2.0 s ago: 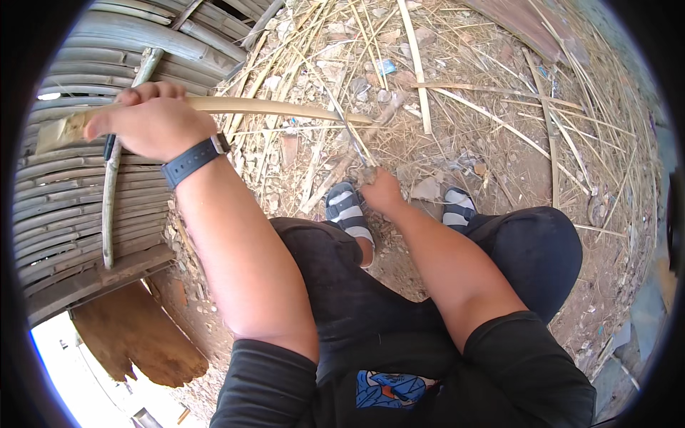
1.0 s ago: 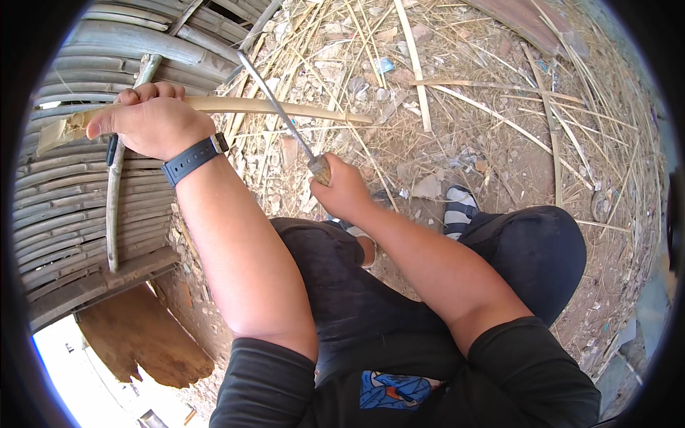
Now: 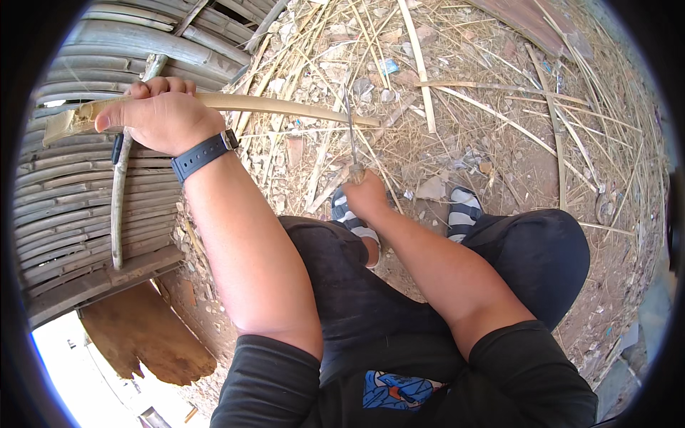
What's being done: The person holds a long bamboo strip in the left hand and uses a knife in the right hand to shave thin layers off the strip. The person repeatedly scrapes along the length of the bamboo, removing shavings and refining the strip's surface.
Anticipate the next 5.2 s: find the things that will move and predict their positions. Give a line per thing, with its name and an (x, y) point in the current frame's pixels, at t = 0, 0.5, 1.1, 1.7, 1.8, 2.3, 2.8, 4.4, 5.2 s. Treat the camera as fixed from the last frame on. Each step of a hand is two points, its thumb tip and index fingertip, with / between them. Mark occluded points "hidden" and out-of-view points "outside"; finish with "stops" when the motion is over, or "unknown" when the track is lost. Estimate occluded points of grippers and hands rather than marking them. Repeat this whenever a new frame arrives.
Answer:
long knife with wooden handle: (352, 141) (361, 146) (297, 130) (285, 124) (306, 133) (352, 135) (360, 143) (331, 128) (332, 135)
right hand: (347, 184)/(356, 178) (371, 192)/(378, 179) (329, 182)/(335, 168) (305, 179)/(313, 164) (333, 184)/(341, 171) (333, 178)/(339, 175) (372, 193)/(380, 184) (321, 177)/(326, 173) (348, 186)/(355, 175)

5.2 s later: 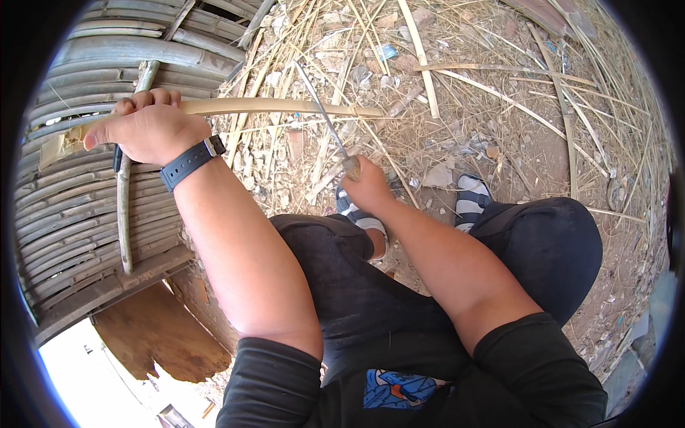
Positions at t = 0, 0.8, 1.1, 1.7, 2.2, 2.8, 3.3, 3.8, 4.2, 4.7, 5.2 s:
long knife with wooden handle: (330, 126) (318, 118) (358, 131) (358, 130) (303, 118) (343, 124) (354, 129) (304, 126) (350, 131) (381, 146) (373, 136)
right hand: (349, 178)/(356, 166) (324, 171)/(331, 163) (367, 180)/(374, 169) (362, 178)/(369, 166) (316, 177)/(323, 165) (328, 173)/(332, 169) (364, 179)/(370, 171) (338, 179)/(342, 162) (332, 169)/(331, 168) (370, 185)/(376, 183) (365, 176)/(371, 170)

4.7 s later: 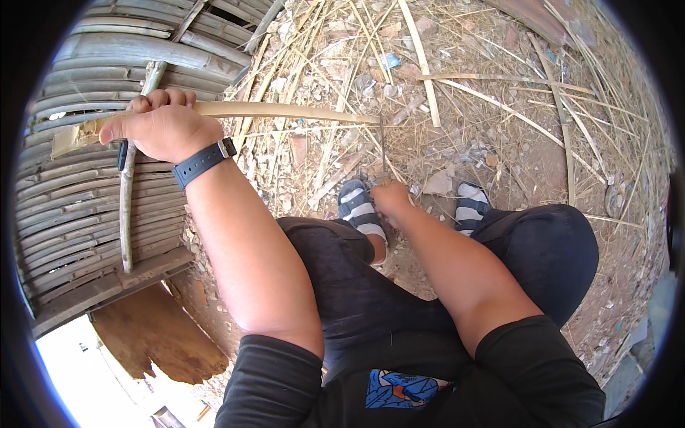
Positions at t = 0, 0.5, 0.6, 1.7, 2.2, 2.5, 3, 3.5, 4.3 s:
long flat bamboo strip: (248, 108) (252, 108) (249, 108) (237, 111) (233, 113) (191, 125) (163, 140) (183, 126) (198, 114)
long knife with wooden handle: (383, 153) (376, 143) (357, 139) (329, 134) (356, 149) (285, 84) (433, 2) outside (374, 25)
left hand: (95, 148)/(149, 105) (97, 148)/(148, 105) (89, 149)/(144, 104) (62, 161)/(124, 109) (63, 170)/(119, 117) (51, 284)/(65, 215) (82, 339)/(77, 304) (79, 347)/(76, 321) (81, 339)/(77, 313)
right hand: (372, 192)/(378, 190) (367, 183)/(373, 176) (357, 181)/(363, 172) (342, 185)/(345, 175) (355, 192)/(362, 189) (327, 152)/(329, 132) (477, 87)/(475, 58) (504, 83)/(499, 58) (476, 116)/(475, 83)

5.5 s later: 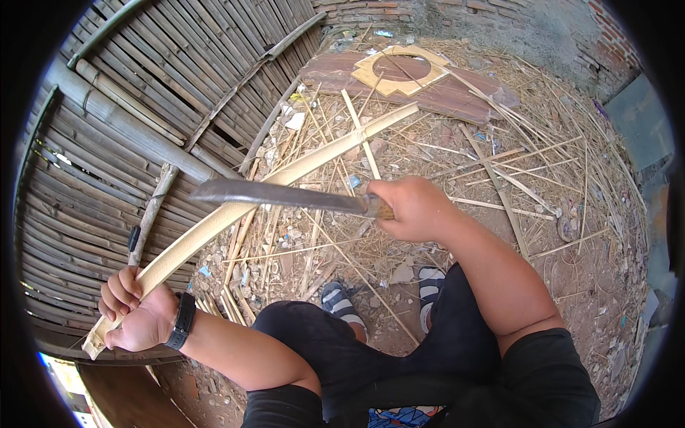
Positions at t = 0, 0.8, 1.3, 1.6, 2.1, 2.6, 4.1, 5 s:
long flat bamboo strip: (238, 208) (247, 197) (251, 197) (250, 205) (244, 196) (240, 199) (243, 190) (210, 221)
long knife with wooden handle: (305, 199) (359, 132) (364, 139) (322, 177) (329, 169) (322, 184) (339, 153) (314, 186)
right hand: (388, 211)/(384, 191) (408, 186)/(409, 171) (415, 187)/(416, 173) (394, 205)/(394, 187) (396, 204)/(393, 186) (395, 208)/(389, 187) (410, 189)/(407, 167) (394, 211)/(391, 190)

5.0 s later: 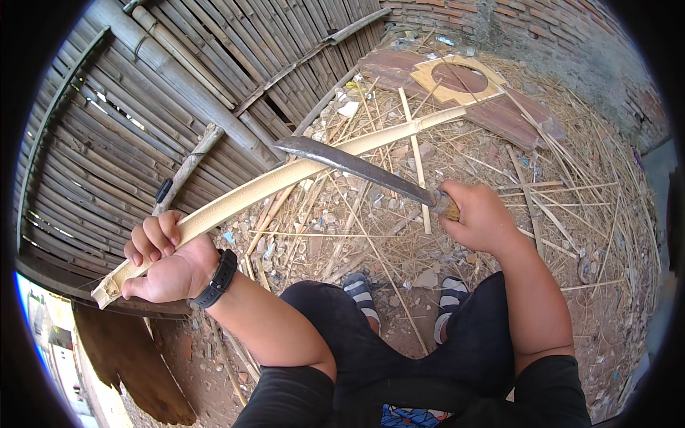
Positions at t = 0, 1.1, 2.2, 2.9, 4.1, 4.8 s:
long flat bamboo strip: (262, 186) (313, 186) (283, 186) (280, 198) (279, 200) (287, 201)
long knife with wooden handle: (372, 173) (439, 128) (411, 147) (361, 184) (297, 213) (361, 222)
left hand: (118, 295)/(141, 260) (188, 202)/(236, 169) (197, 187)/(207, 147) (158, 200)/(204, 155) (164, 186)/(203, 184) (165, 184)/(207, 179)
right hand: (445, 214)/(445, 193) (454, 188)/(463, 166) (447, 204)/(451, 186) (384, 242)/(390, 229) (341, 265)/(342, 247) (376, 262)/(379, 256)

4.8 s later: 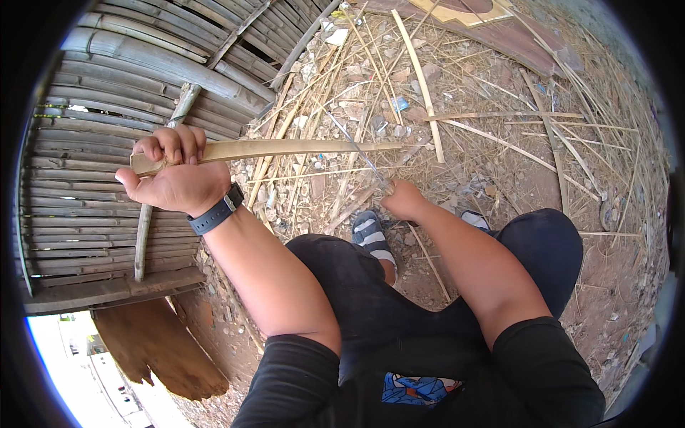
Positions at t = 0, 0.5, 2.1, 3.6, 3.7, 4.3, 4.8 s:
long flat bamboo strip: (257, 148) (258, 143) (259, 155) (238, 146) (240, 145) (322, 73) outside
long knife with wooden handle: (362, 155) (368, 158) (384, 171) (333, 52) (319, 44) (383, 34) (568, 22)
left hand: (113, 174)/(154, 150) (115, 174)/(154, 153) (110, 182)/(144, 160) (87, 186)/(138, 159) (81, 189)/(131, 162) (82, 163)/(147, 43) (372, 30)/(377, 31)
right hand: (384, 200)/(386, 192) (372, 206)/(376, 194) (388, 211)/(392, 205) (319, 141)/(331, 116) (316, 142)/(331, 114) (362, 123)/(388, 107) (509, 21)/(521, 37)

